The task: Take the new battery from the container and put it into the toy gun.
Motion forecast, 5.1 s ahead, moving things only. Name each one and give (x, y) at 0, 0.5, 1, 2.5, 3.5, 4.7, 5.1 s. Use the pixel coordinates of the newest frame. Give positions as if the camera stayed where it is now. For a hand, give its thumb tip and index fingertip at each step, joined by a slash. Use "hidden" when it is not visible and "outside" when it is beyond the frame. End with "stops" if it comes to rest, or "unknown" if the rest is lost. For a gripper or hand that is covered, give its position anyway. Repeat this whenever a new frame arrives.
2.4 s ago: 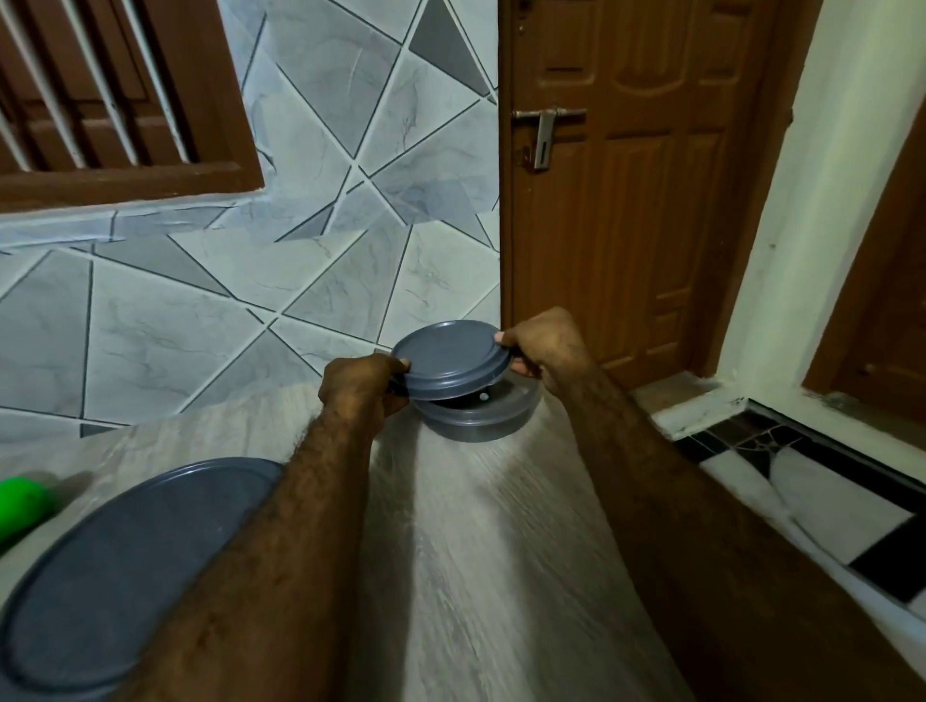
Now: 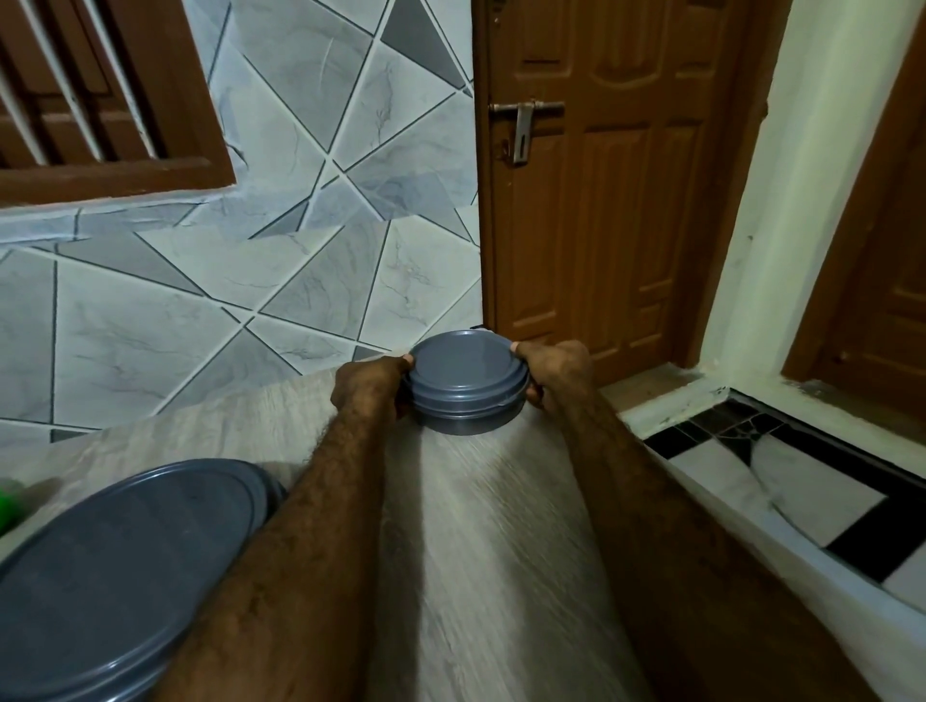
small grey round lid: (464, 363) (468, 366) (461, 366) (437, 388) stops
large grey round lid: (119, 567) (119, 567) (119, 567) (109, 595) (150, 573) (159, 593) (153, 595)
left hand: (419, 354)/(398, 366) (415, 349)/(391, 377) (401, 365)/(381, 403) outside outside outside/(9, 607) outside/(29, 621)
right hand: (510, 349)/(521, 357) (517, 336)/(524, 353) (466, 385)/(491, 378) (198, 537)/(270, 519) (189, 464)/(268, 454) (112, 483)/(171, 464) (97, 488)/(176, 458)

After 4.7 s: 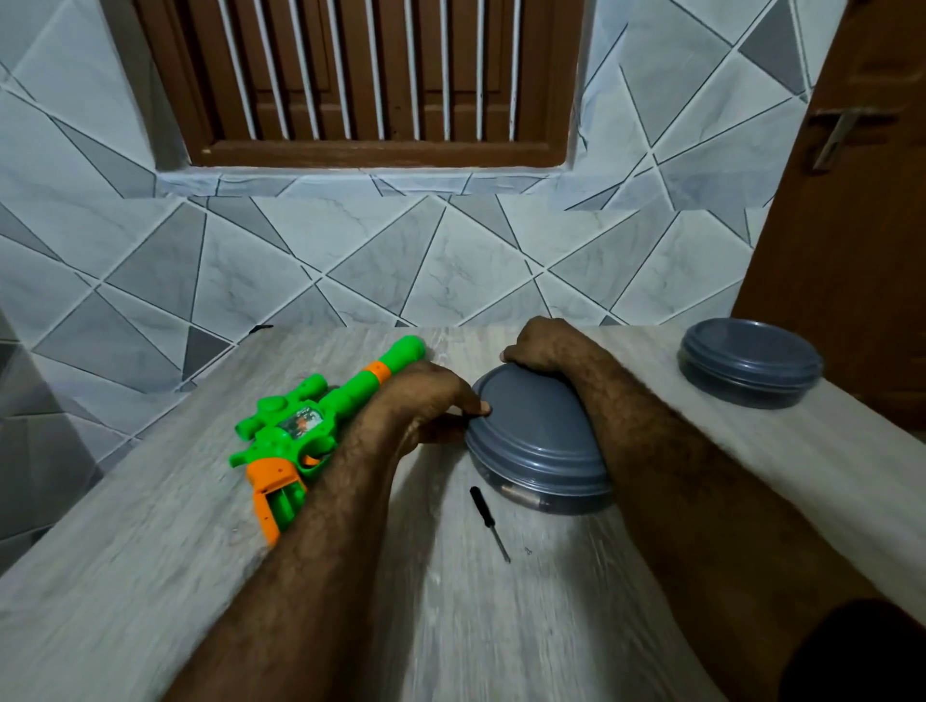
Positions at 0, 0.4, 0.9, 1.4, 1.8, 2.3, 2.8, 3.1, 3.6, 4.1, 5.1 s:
large grey round lid: (540, 426) (537, 426) (538, 424) (542, 404) (578, 407) (678, 429) (749, 431) (738, 465) (742, 474) (755, 482) (755, 482)
left hand: (485, 410)/(477, 400) (484, 410)/(490, 410) (486, 409)/(493, 406) (493, 372)/(493, 400) (482, 360)/(478, 382) (500, 400)/(485, 424) (510, 431)/(488, 427) (511, 442)/(481, 422) (501, 443)/(492, 433) (506, 421)/(506, 423) (487, 423)/(491, 403)
right hand: (503, 354)/(524, 355) (494, 354)/(522, 353) (501, 351)/(517, 360) (509, 307)/(534, 315) (544, 287)/(580, 304) (672, 295)/(738, 335) (841, 326)/(854, 387) (783, 468)/(788, 497) (718, 495)/(736, 527) (564, 418)/(560, 419) (520, 455)/(525, 448)

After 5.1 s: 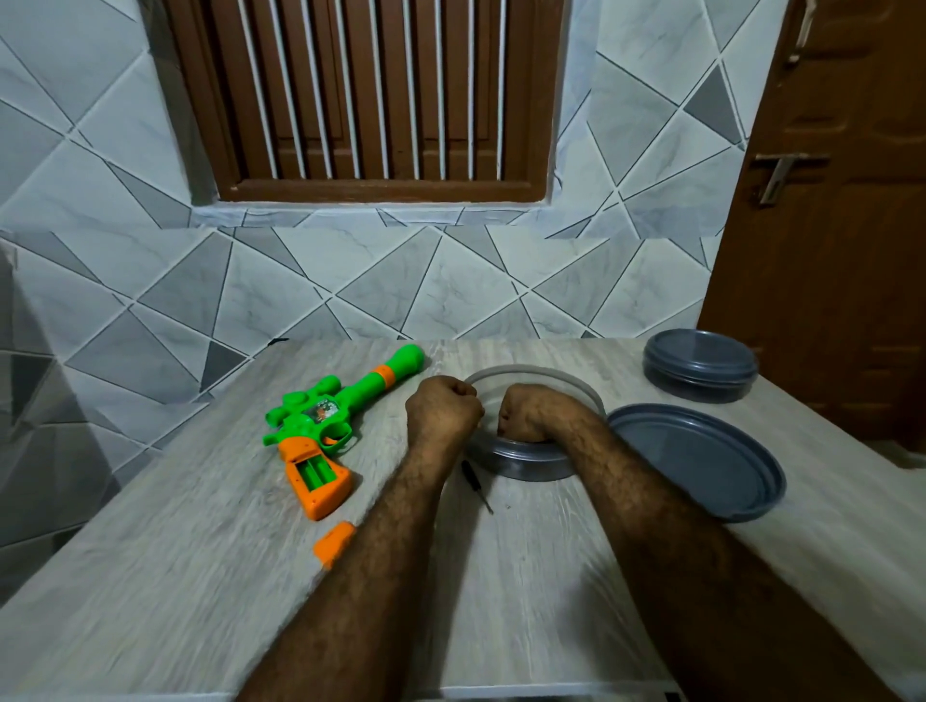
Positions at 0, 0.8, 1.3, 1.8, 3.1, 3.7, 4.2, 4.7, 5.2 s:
green and orange toy gun: (324, 415) (324, 415) (324, 415) (324, 414) (337, 409) stops
white and black AA battery: hidden (439, 390) (398, 407) (358, 435) (346, 434) (327, 447) (328, 466) (321, 475) (321, 474)
left hand: (474, 407)/(478, 391) (441, 415)/(442, 398) (390, 419)/(388, 405) (307, 445)/(291, 452) (307, 449)/(319, 444) (307, 448)/(323, 438) (312, 450)/(330, 444) stops
right hand: (502, 435)/(507, 431) (440, 379)/(433, 368) (397, 409)/(392, 390) (356, 429)/(353, 418) (342, 423)/(341, 414) (321, 437)/(324, 421) (323, 451)/(327, 442) (338, 465)/(315, 467) (319, 453)/(323, 453)

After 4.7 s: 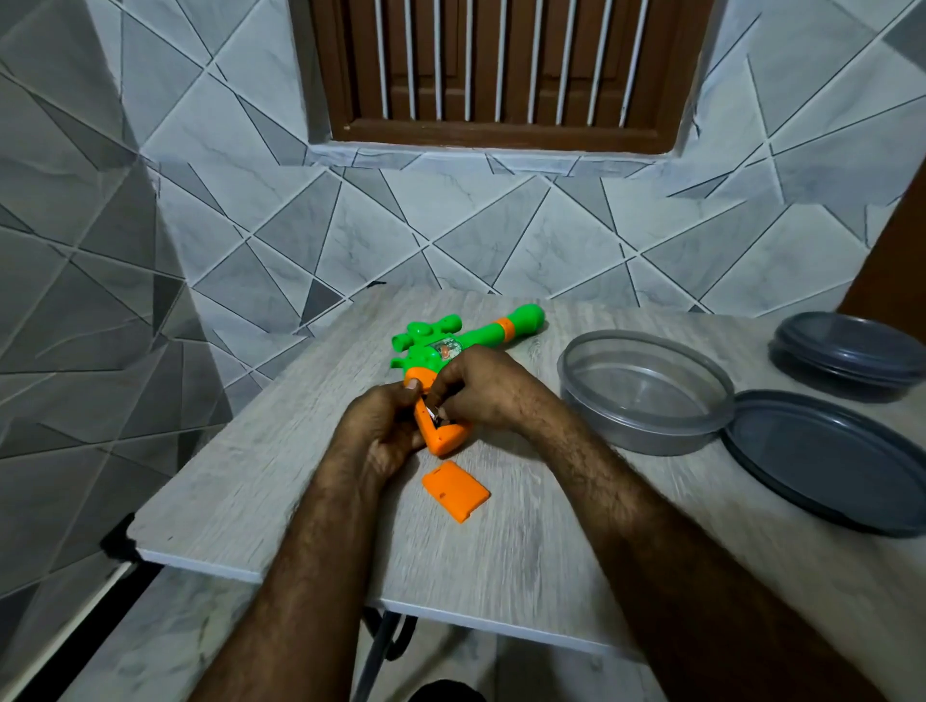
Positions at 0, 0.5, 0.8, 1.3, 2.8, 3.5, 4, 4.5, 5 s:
white and black AA battery: hidden hidden hidden hidden hidden hidden (566, 336) (435, 408) (433, 406)
right hand: (450, 407)/(427, 405) (432, 392)/(435, 393) (442, 400)/(431, 401) (437, 402)/(429, 399) (594, 371)/(603, 367) (583, 377)/(591, 377) (563, 337)/(562, 326) (439, 409)/(440, 402) (435, 400)/(437, 403)

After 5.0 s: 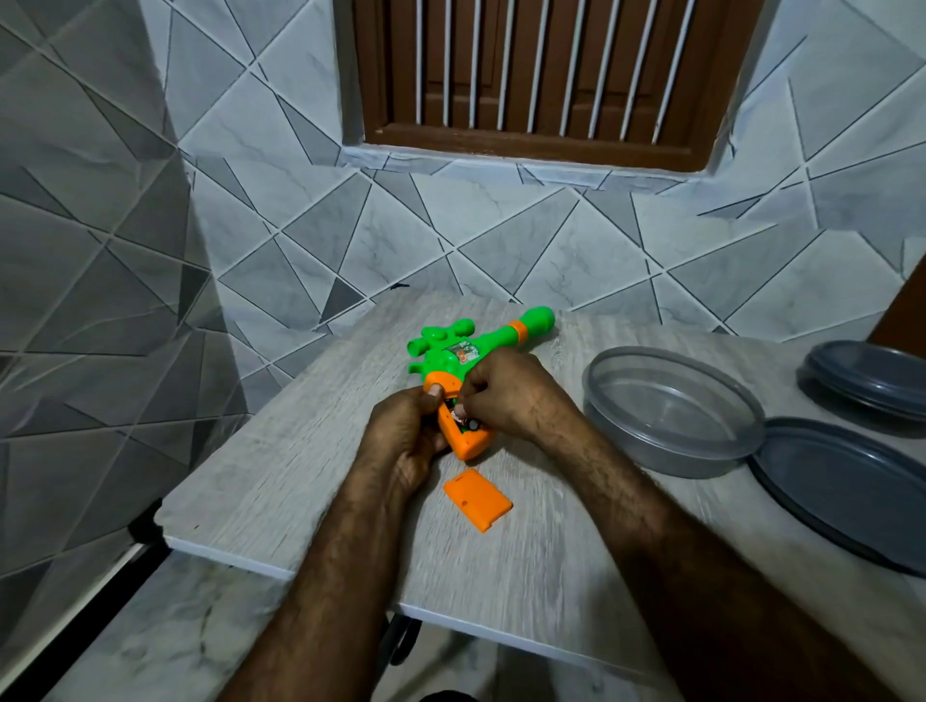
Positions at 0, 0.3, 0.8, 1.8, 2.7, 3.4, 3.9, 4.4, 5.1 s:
green and orange toy gun: (463, 356) (463, 357) (463, 356) (487, 349) (508, 350) (499, 348) (492, 344) (493, 353) (501, 357)
white and black AA battery: (459, 412) (458, 416) (456, 412) (476, 406) (503, 409) (495, 408) (497, 411) stops
white and black AA battery: hidden hidden hidden hidden hidden (618, 380) (512, 388) (510, 410) (515, 416)
left hand: (438, 396)/(448, 393) (440, 395)/(447, 393) (441, 395)/(451, 392) (466, 383)/(470, 385) (491, 387)/(494, 385) (485, 388)/(487, 387) (482, 386)/(487, 385) (481, 390)/(487, 391) (483, 397)/(488, 394)
right hand: (461, 406)/(463, 410) (472, 421)/(456, 407) (465, 405)/(460, 410) (602, 361)/(592, 358) (603, 386)/(613, 391) (607, 360)/(613, 361) (505, 372)/(509, 358) (506, 387)/(500, 385) (516, 406)/(498, 400)

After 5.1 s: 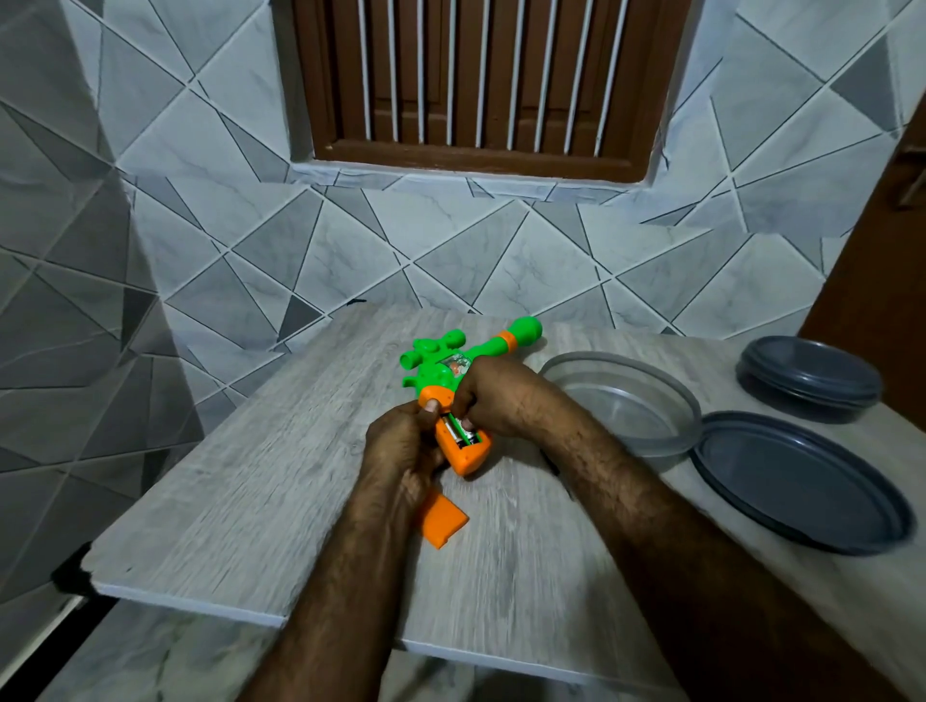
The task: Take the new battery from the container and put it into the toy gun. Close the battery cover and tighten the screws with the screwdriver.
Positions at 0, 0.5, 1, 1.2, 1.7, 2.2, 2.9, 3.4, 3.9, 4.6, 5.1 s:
green and orange toy gun: (453, 369) (456, 367) (429, 366) (420, 368) (394, 371) (366, 367) stops
orange battery cover: (443, 520) (443, 520) (443, 520) (443, 520) (443, 520) (424, 515) (414, 515) (400, 468) (394, 436) (391, 432) (400, 429)
white and black AA battery: (451, 430) (453, 432) (430, 430) (427, 431) (422, 429) (405, 428) (406, 429) (405, 429) hidden hidden hidden
white and black AA battery: (467, 427) (469, 429) (444, 420) (440, 422) (434, 418) (412, 417) (415, 419) (414, 418) hidden hidden hidden
left hand: (436, 410)/(442, 407) (437, 410)/(443, 407) (411, 410)/(419, 407) (408, 413)/(418, 409) (403, 396)/(411, 394) (379, 394)/(387, 396) (383, 396)/(389, 397) (383, 394)/(396, 394) (381, 396)/(391, 391) (387, 397)/(395, 389) (386, 398)/(395, 398)
right hand: (467, 417)/(450, 413) (467, 426)/(444, 419) (443, 436)/(441, 420) (419, 465)/(439, 425) (420, 468)/(433, 395) (421, 523)/(445, 489) (418, 522)/(412, 472) (416, 468)/(416, 452) (390, 450)/(400, 412) (391, 457)/(414, 457) (404, 436)/(415, 415)

